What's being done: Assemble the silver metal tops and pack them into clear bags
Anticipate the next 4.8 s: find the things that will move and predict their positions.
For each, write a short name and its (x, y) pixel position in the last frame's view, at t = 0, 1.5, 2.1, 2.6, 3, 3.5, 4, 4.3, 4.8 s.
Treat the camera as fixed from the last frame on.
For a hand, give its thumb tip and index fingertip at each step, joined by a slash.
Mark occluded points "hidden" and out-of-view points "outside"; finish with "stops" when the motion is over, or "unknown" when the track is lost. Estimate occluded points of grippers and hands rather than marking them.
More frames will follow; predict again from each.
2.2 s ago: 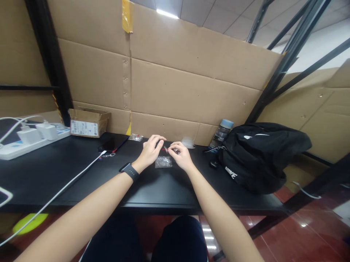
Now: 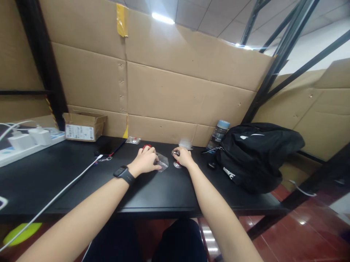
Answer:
silver metal top disc: (176, 153) (175, 147) (166, 147) (160, 147) (159, 146) (160, 145) (160, 147) (162, 150) (158, 153)
red plastic stem: hidden (143, 152) (155, 147) (156, 147) (156, 147) (157, 147) (158, 147) (158, 148) (159, 150)
left hand: (162, 168)/(160, 163) (145, 154)/(144, 155) (157, 149)/(157, 147) (157, 147)/(158, 148) (156, 147)/(157, 148) (157, 145)/(158, 145) (156, 141)/(158, 142) (161, 152)/(161, 150) (159, 151)/(158, 152)
right hand: (174, 155)/(173, 152) (173, 150)/(175, 144) (165, 152)/(165, 143) (158, 154)/(160, 143) (157, 153)/(162, 145) (160, 147)/(161, 146) (162, 148)/(162, 150) (162, 149)/(162, 151) (168, 154)/(167, 151)

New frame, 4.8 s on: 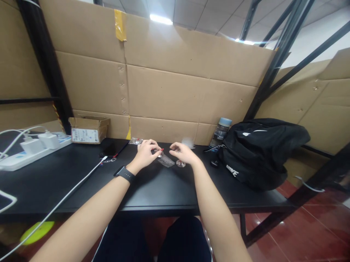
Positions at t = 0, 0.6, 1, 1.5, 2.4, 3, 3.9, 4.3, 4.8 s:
silver top with red stem: (180, 164) (179, 154) (164, 148) (164, 148) (178, 150) (176, 158) (168, 159) hidden hidden
left hand: (161, 151)/(161, 152) (158, 146)/(159, 148) (160, 145)/(160, 147) (161, 146)/(160, 147) (160, 165)/(168, 165) (166, 166)/(170, 163) (164, 173)/(170, 167) (164, 173)/(170, 168) (161, 159)/(163, 155)
right hand: (170, 154)/(170, 150) (178, 156)/(180, 156) (164, 149)/(166, 148) (163, 148)/(164, 142) (174, 151)/(174, 140) (173, 167)/(174, 159) (172, 164)/(170, 163) (168, 157)/(170, 157) (174, 159)/(173, 154)

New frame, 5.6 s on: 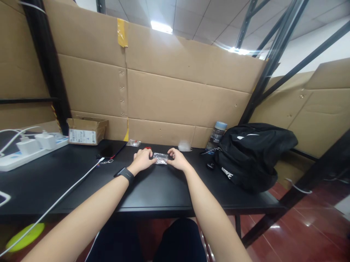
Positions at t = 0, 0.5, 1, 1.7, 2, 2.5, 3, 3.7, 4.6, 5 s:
clear plastic bag: (160, 159) (163, 161) (162, 159) (161, 158) (162, 158) (161, 159) (146, 157) (136, 148) hidden hidden
left hand: (156, 160)/(151, 158) (158, 159)/(162, 160) (157, 160)/(160, 157) (157, 158)/(158, 150) (157, 158)/(157, 149) (158, 158)/(157, 150) (142, 157)/(142, 148) (135, 157)/(136, 149) (139, 149)/(144, 144) (139, 149)/(144, 143)
right hand: (167, 162)/(167, 155) (164, 167)/(162, 161) (167, 162)/(164, 160) (166, 157)/(167, 157) (164, 158)/(167, 158) (167, 159)/(167, 159) (164, 157)/(166, 154) (165, 159)/(166, 155) (190, 156)/(187, 152) (186, 156)/(181, 153)

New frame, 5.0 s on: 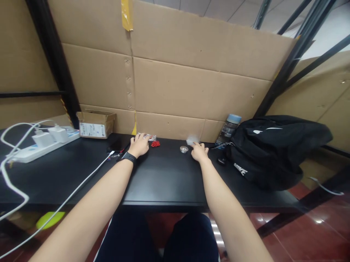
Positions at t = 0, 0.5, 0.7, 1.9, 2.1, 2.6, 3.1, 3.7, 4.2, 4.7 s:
clear plastic bag: (192, 141) (189, 139) (177, 145) (174, 160) stops
silver metal top disc: (184, 149) (184, 149) (184, 149) (184, 148) (184, 148) (183, 146) (178, 143) (174, 144) stops
red plastic stem: hidden hidden hidden hidden hidden (163, 145) (171, 146) stops
left hand: (147, 143)/(152, 137) (152, 143)/(154, 141) (152, 145)/(154, 142) (154, 149)/(154, 150) (155, 149)/(155, 151) (162, 145)/(161, 146) (171, 145)/(171, 146) stops
right hand: (195, 151)/(190, 147) (187, 147)/(184, 143) (178, 152)/(175, 151) (183, 151)/(184, 145) (183, 151)/(184, 146) (182, 147)/(185, 143) (178, 146)/(182, 140) (174, 149)/(178, 141) (174, 149)/(176, 142) (175, 145)/(174, 146)

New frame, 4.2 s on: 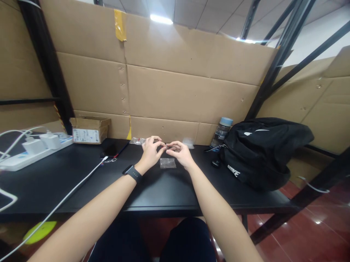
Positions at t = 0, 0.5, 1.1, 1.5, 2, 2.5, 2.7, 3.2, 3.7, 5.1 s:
silver metal top disc: (167, 146) (169, 148) (169, 150) (168, 152) (168, 155) (156, 157) (149, 164) (148, 167) stops
red plastic stem: (166, 147) (166, 149) (167, 150) (165, 153) (168, 154) (159, 153) (152, 159) (148, 164) stops
silver metal top disc: hidden hidden hidden hidden hidden (178, 153) (178, 153) (178, 152) (180, 150) (174, 145)
left hand: (165, 147)/(164, 148) (165, 148)/(165, 149) (166, 149)/(166, 150) (163, 143)/(166, 145) (168, 157)/(168, 154) (160, 154)/(159, 155) (153, 162)/(152, 162) (145, 153)/(148, 151) (145, 154)/(147, 150) (161, 150)/(159, 151)
right hand: (167, 152)/(170, 146) (168, 148)/(168, 149) (171, 145)/(168, 151) (168, 151)/(169, 154) (170, 151)/(169, 153) (181, 152)/(181, 149) (177, 155)/(179, 152) (178, 153)/(179, 151) (180, 150)/(182, 148) (174, 148)/(178, 142)

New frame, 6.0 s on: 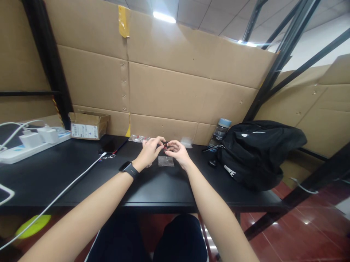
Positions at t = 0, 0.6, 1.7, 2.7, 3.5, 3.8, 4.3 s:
right hand: (166, 153)/(169, 145) (165, 151)/(169, 143) (166, 151)/(169, 143) (163, 148)/(165, 143) (166, 142)/(165, 141) stops

